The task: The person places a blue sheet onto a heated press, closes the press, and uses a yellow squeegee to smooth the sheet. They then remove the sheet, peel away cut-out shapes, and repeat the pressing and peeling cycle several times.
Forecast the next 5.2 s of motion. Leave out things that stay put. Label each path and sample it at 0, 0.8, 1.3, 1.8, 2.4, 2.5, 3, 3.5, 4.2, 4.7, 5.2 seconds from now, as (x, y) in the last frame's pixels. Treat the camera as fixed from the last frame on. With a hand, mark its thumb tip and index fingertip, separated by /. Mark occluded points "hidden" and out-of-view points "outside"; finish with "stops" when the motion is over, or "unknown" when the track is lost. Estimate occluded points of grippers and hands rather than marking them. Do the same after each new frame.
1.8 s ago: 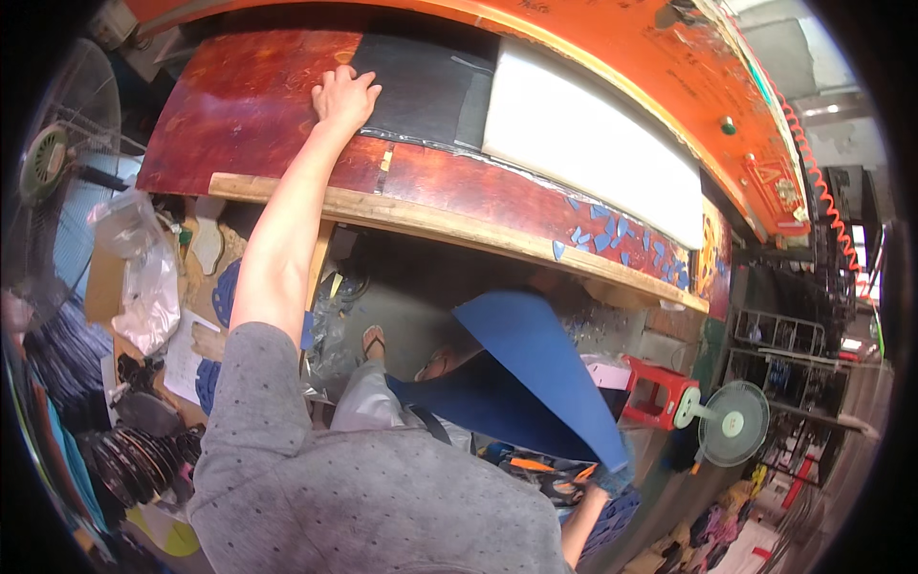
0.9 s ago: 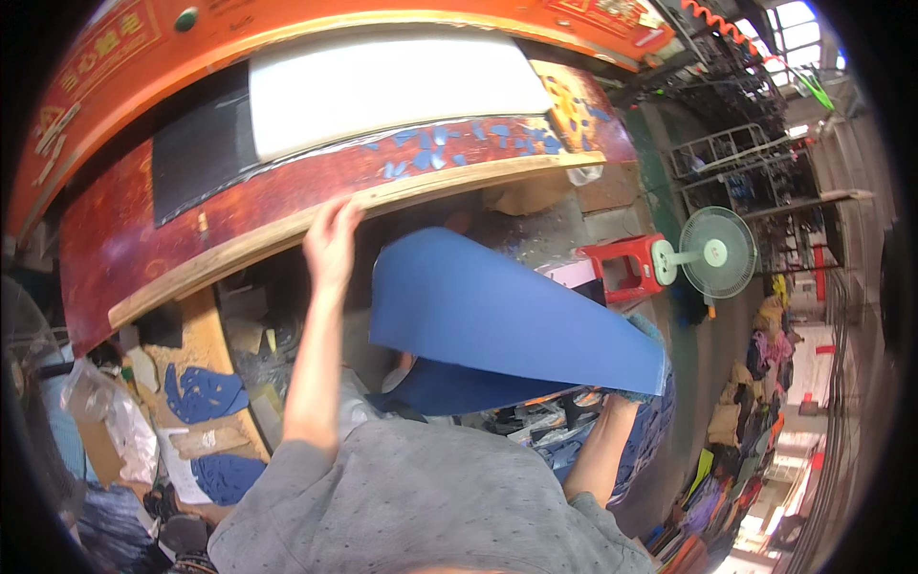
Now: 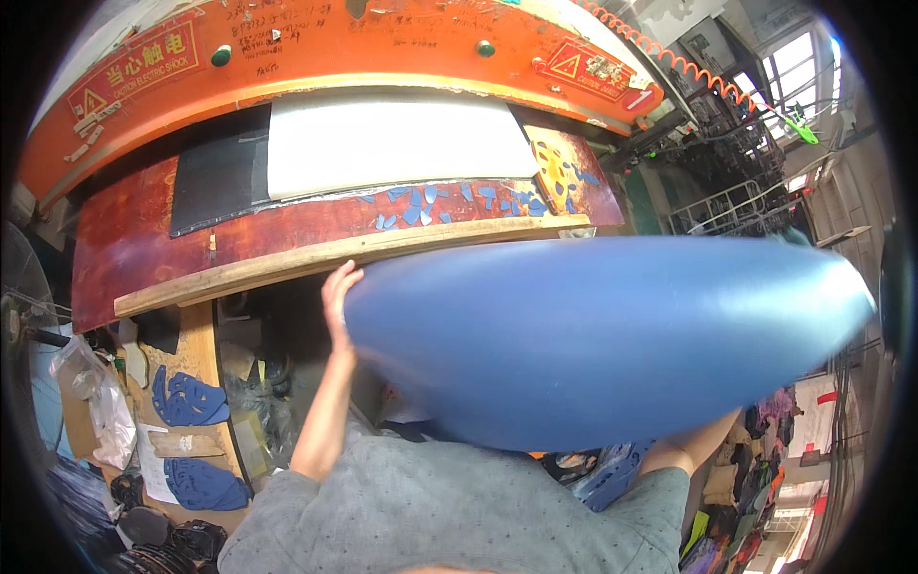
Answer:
blue sheet: (595, 342) (281, 297) (282, 367) (352, 368) (389, 225) (379, 181) (382, 195) (376, 197) (359, 209) (369, 203) (377, 186)
left hand: (367, 291)/(360, 272) (156, 406)/(154, 394) (209, 340)/(212, 362) (246, 307)/(249, 323) (154, 171)/(185, 174) (200, 171)/(219, 187) (258, 187)/(270, 200) (257, 148)/(249, 162) (187, 251)/(185, 248) (254, 286)/(252, 287) (239, 158)/(224, 159)
right hand: (746, 267)/(752, 255) (449, 129)/(435, 138) (476, 283)/(476, 289) (406, 347)/(405, 343) (554, 159)/(557, 162) (532, 141)/(546, 154) (506, 159)/(525, 163) (505, 138)/(515, 138) (488, 247)/(495, 251) (518, 220)/(536, 229) (529, 142)/(533, 143)

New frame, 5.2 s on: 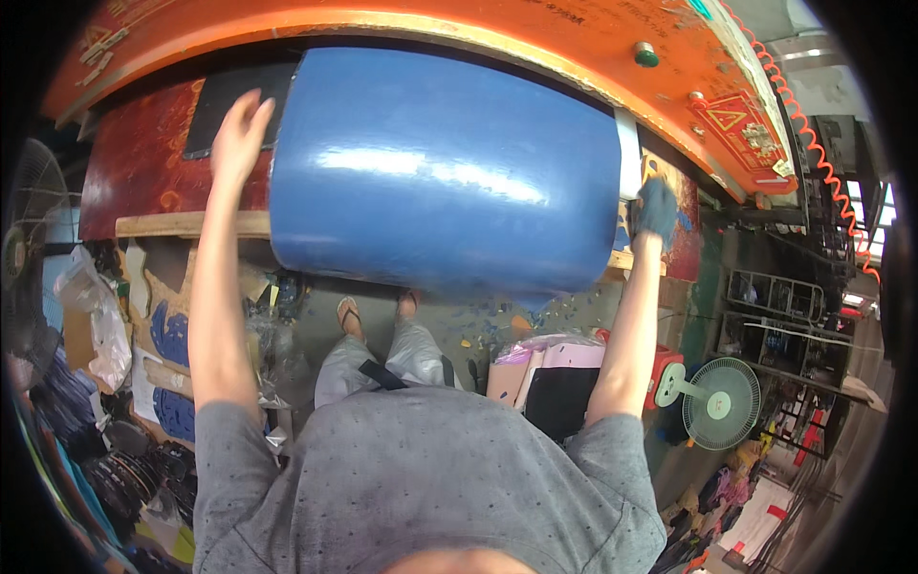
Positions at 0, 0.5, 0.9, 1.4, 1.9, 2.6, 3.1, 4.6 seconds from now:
blue sheet: (445, 172) (449, 182) (466, 197) (451, 210) (462, 183) (491, 152) (492, 154) (433, 133)
yellow cutting die: (653, 179) (653, 179) (653, 179) (653, 179) (653, 179) (644, 233) (626, 236) (520, 144)
left hand: (270, 101)/(257, 93) (275, 215)/(264, 215) (312, 100)/(304, 99) (262, 192)/(259, 181) (308, 102)/(293, 78) (431, 177)/(431, 133) (421, 185)/(419, 152) (386, 192)/(368, 160)
right hand: (645, 183)/(648, 180) (594, 258)/(598, 251) (631, 165)/(638, 178) (620, 238)/(634, 236) (629, 161)/(636, 169) (633, 241)/(662, 242) (626, 211)/(659, 216) (549, 142)/(548, 125)

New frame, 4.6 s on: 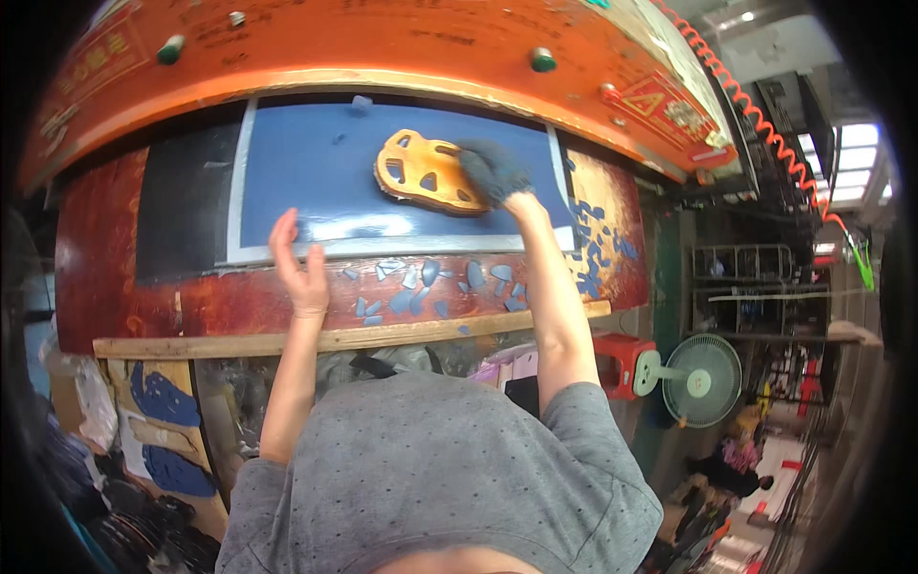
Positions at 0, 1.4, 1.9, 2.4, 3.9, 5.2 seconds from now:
blue sheet: (366, 175) (366, 175) (366, 175) (398, 190) (388, 180) (388, 180)
bunch of blue scraps: (473, 280) (473, 280) (451, 298) (479, 283) (560, 265) (594, 241)
left hand: (310, 241)/(291, 215) (304, 271)/(303, 260) (297, 316)/(296, 308) (292, 315)/(293, 305) (301, 307)/(302, 304) (427, 306)/(429, 300)
right hand: (457, 167)/(457, 150) (335, 156)/(339, 134) (360, 257)/(345, 233) (576, 193)/(578, 194) (516, 313)/(523, 307) (566, 301)/(570, 298)

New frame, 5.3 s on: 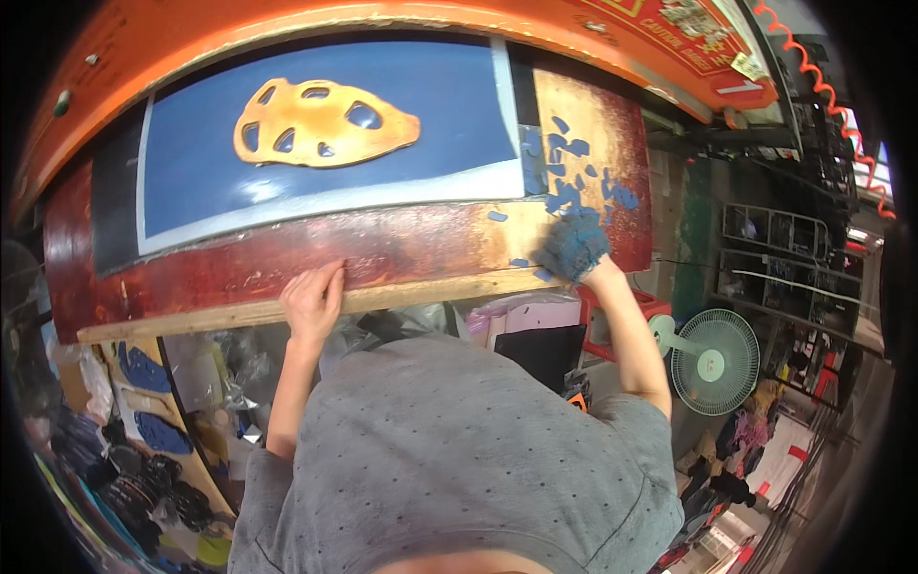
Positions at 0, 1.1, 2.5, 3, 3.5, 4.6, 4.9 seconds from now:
bunch of blue scraps: (577, 187) (574, 184) (575, 194) (597, 210) (583, 219) (609, 194) (605, 180)
left hand: (334, 273)/(335, 266) (311, 270)/(311, 263) (303, 269)/(301, 264) (306, 270)/(306, 265) (526, 260)/(551, 219) (577, 191)/(584, 177) (576, 192)/(586, 164)
right hand: (541, 262)/(545, 259) (553, 227)/(557, 224) (567, 149)/(566, 143) (575, 216)/(578, 213) (577, 249)/(616, 239) (575, 238)/(598, 210) (603, 204)/(624, 183)

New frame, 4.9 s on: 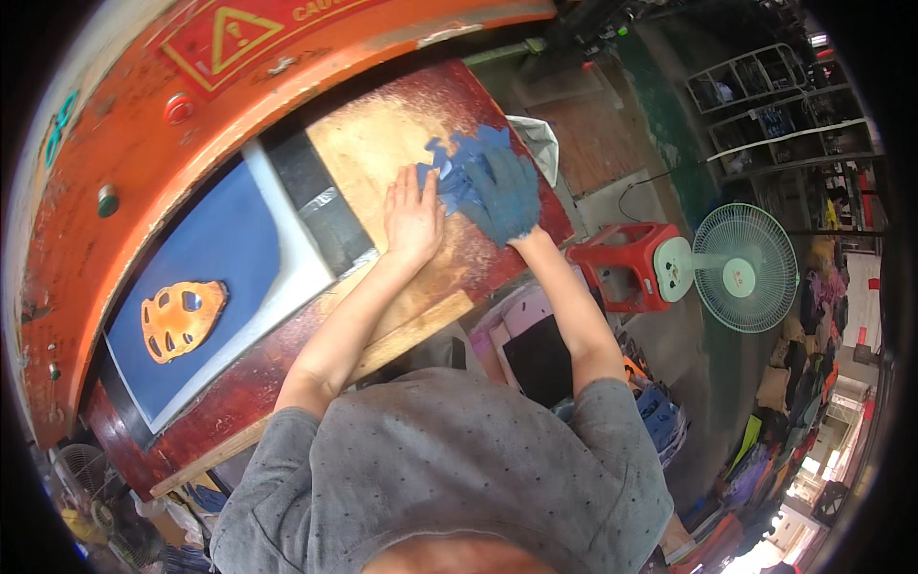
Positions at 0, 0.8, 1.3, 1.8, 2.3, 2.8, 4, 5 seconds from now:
blue sheet: (198, 284) (198, 284) (198, 284) (198, 284) (198, 284) (180, 326) (156, 355) (156, 355)
yellow cutting die: (181, 319) (181, 319) (181, 319) (181, 319) (181, 319) (181, 319) (217, 362) (170, 404)
bunch of blue scraps: (470, 165) (500, 142) (516, 161) (474, 157) hidden hidden hidden hidden
left hand: (436, 205)/(427, 171) (440, 157)/(442, 139) (471, 152)/(474, 133) (424, 177)/(429, 163) (360, 289)/(365, 273) (258, 412)/(252, 407) (254, 433)/(247, 426) (215, 447)/(214, 447)
right hand: (463, 203)/(473, 165) (463, 171)/(460, 163) (517, 133)/(516, 120) (477, 149)/(478, 133) (524, 118)/(529, 120) (294, 248)/(288, 209) (194, 348)/(188, 328) (143, 393)/(148, 374)

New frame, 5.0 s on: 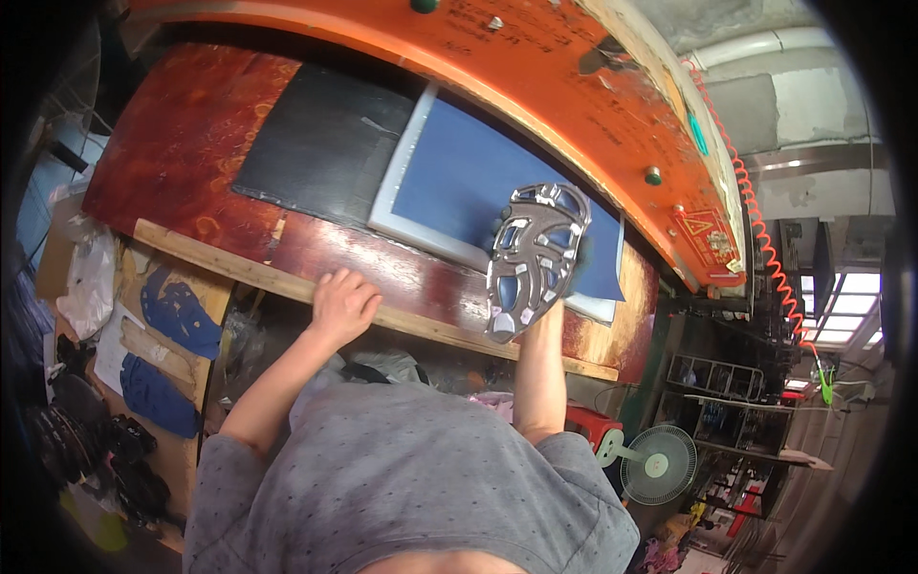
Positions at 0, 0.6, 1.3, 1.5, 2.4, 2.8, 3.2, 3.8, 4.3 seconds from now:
yellow cutting die: (535, 258) (460, 154) (453, 159) (456, 160) (476, 120) stops
red wooden sliding press table: (387, 273) (387, 273) (387, 273) (384, 282) (443, 201) (434, 168) (435, 157) (424, 190) (415, 253)
left hand: (377, 299)/(373, 298) (393, 301)/(385, 304) (389, 302)/(382, 304) (387, 298)/(380, 302) (411, 210)/(405, 183) (423, 184)/(417, 157) (425, 179)/(418, 154) (408, 211)/(401, 193) (387, 259)/(374, 264)
right hand: (559, 233)/(532, 217) (450, 111)/(480, 121) (448, 112)/(490, 126) (452, 115)/(491, 127) (644, 182)/(629, 186) (515, 223)/(528, 211) (500, 217)/(516, 205) (507, 239)/(509, 241) (554, 182)/(559, 182)

